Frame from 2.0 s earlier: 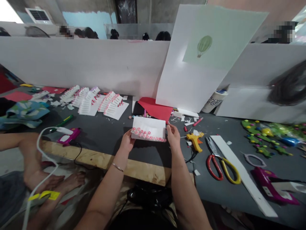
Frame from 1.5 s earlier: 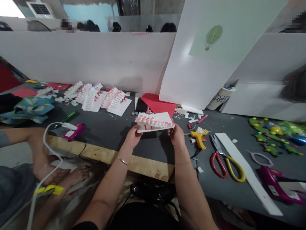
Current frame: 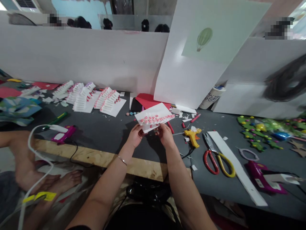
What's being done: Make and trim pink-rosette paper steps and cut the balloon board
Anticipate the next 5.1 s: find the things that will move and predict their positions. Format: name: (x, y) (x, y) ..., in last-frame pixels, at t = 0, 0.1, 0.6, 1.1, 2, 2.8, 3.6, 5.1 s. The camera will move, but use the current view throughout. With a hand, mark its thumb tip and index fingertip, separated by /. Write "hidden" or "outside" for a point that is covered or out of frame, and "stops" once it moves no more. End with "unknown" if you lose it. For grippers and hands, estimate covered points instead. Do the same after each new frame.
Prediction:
white paper steps with pink rosettes: (154, 118) (153, 118) (150, 123) (155, 109) (144, 111) (146, 111) (149, 113) (138, 112)
left hand: (144, 126)/(141, 125) (140, 124)/(138, 124) (136, 123)/(136, 123) (135, 122)/(139, 122) (146, 128)/(145, 131) (147, 128)/(143, 133) (153, 131)/(151, 135) (143, 126)/(141, 131)
right hand: (159, 123)/(159, 126) (157, 126)/(158, 125) (173, 119)/(166, 121) (158, 126)/(161, 125) (148, 129)/(150, 130) (152, 125)/(152, 133) (151, 127)/(151, 126) (174, 122)/(169, 128)

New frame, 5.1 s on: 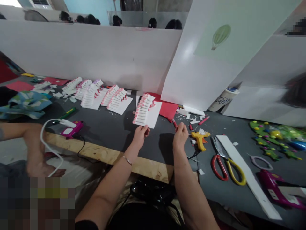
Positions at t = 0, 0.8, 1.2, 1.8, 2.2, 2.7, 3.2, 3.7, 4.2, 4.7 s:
white paper steps with pink rosettes: (146, 111) (127, 105) (124, 106) (122, 110) (123, 110) (125, 112) (125, 112) (125, 112) (127, 111) (124, 111)
left hand: (150, 125)/(147, 130) (128, 118)/(125, 120) (125, 117)/(123, 120) (118, 120)/(117, 124) (119, 120)/(120, 125) (133, 120)/(135, 120) (113, 117)/(114, 117) (120, 122)/(114, 120) (122, 120)/(111, 111) (113, 115)/(112, 114)
right hand: (183, 123)/(176, 129) (155, 133)/(154, 130) stops

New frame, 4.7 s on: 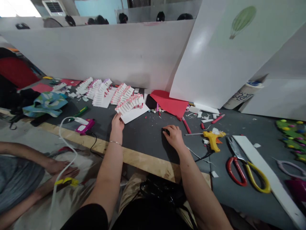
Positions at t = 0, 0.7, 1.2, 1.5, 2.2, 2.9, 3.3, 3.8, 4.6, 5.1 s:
white paper steps with pink rosettes: (132, 108) (106, 109) (109, 111) stops
left hand: (121, 113)/(120, 111) (114, 115)/(115, 111) (151, 123)/(151, 125) (141, 118)/(136, 112) unknown
right hand: (165, 132)/(163, 130) (165, 132)/(163, 130) (165, 132)/(163, 130) (165, 132)/(163, 130) (189, 119)/(182, 114) (210, 141)/(207, 134) (209, 141)/(205, 135) (208, 140)/(206, 135) (209, 137)/(208, 132) (209, 137)/(206, 133)

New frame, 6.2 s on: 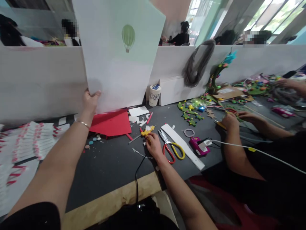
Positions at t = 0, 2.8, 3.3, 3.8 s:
large white board with green balloon picture: (122, 61) (163, 157) (96, 124) (90, 134)
scissors with red and yellow handles: (169, 146) hidden (170, 148) (172, 155)
left hand: (101, 92)/(95, 88) (94, 204)/(97, 191) (113, 171)/(108, 160) (124, 163)/(118, 154)

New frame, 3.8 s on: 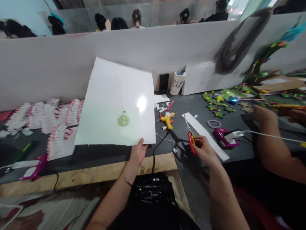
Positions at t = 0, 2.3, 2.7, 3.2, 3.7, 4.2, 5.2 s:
white paper steps with pink rosettes: (61, 142) (85, 149) (82, 142) (116, 131) (135, 129) (141, 130) (142, 131)
large white board with green balloon picture: (120, 105) (186, 102) (187, 98) (173, 97) (180, 95) (174, 101) (171, 100)
scissors with red and yellow handles: (191, 137) (179, 149) stops
left hand: (144, 137)/(138, 130) (91, 156)/(72, 160) (91, 151)/(72, 153) (112, 141)/(109, 139) (132, 139)/(126, 136) (135, 143)/(127, 137) (135, 144)/(128, 138)
right hand: (189, 142)/(194, 140) (175, 134)/(178, 131) (171, 133)/(172, 132) (169, 129)/(168, 130) (164, 131)/(163, 133) (166, 134)/(165, 135) (155, 142)/(156, 134)

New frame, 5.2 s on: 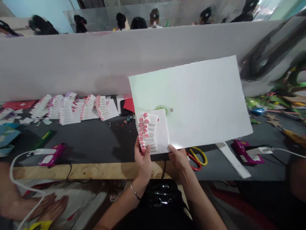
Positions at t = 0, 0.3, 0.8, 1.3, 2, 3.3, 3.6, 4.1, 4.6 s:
white paper steps with pink rosettes: (153, 132) (152, 132) (153, 128) (149, 125) (152, 125) (153, 128) (152, 128) (154, 127) (145, 127)
large white board with green balloon picture: (191, 103) (191, 103) (187, 101) (178, 103) (177, 104) (177, 106) (178, 107) (179, 106) (178, 102)
left hand: (148, 145)/(140, 137) (148, 145)/(140, 138) (151, 153)/(140, 141) (147, 148)/(150, 146) (139, 156)/(143, 146) (142, 146)/(145, 144) (142, 146)/(145, 144) (144, 150)/(146, 145) (153, 145)/(150, 138)
right hand: (168, 145)/(169, 137) (168, 145)/(170, 137) (167, 141)/(169, 133) (162, 140)/(165, 134) (165, 140)/(168, 132) (167, 140)/(170, 134) (168, 141)/(170, 136) (168, 140)/(170, 133) (160, 139)/(164, 131)

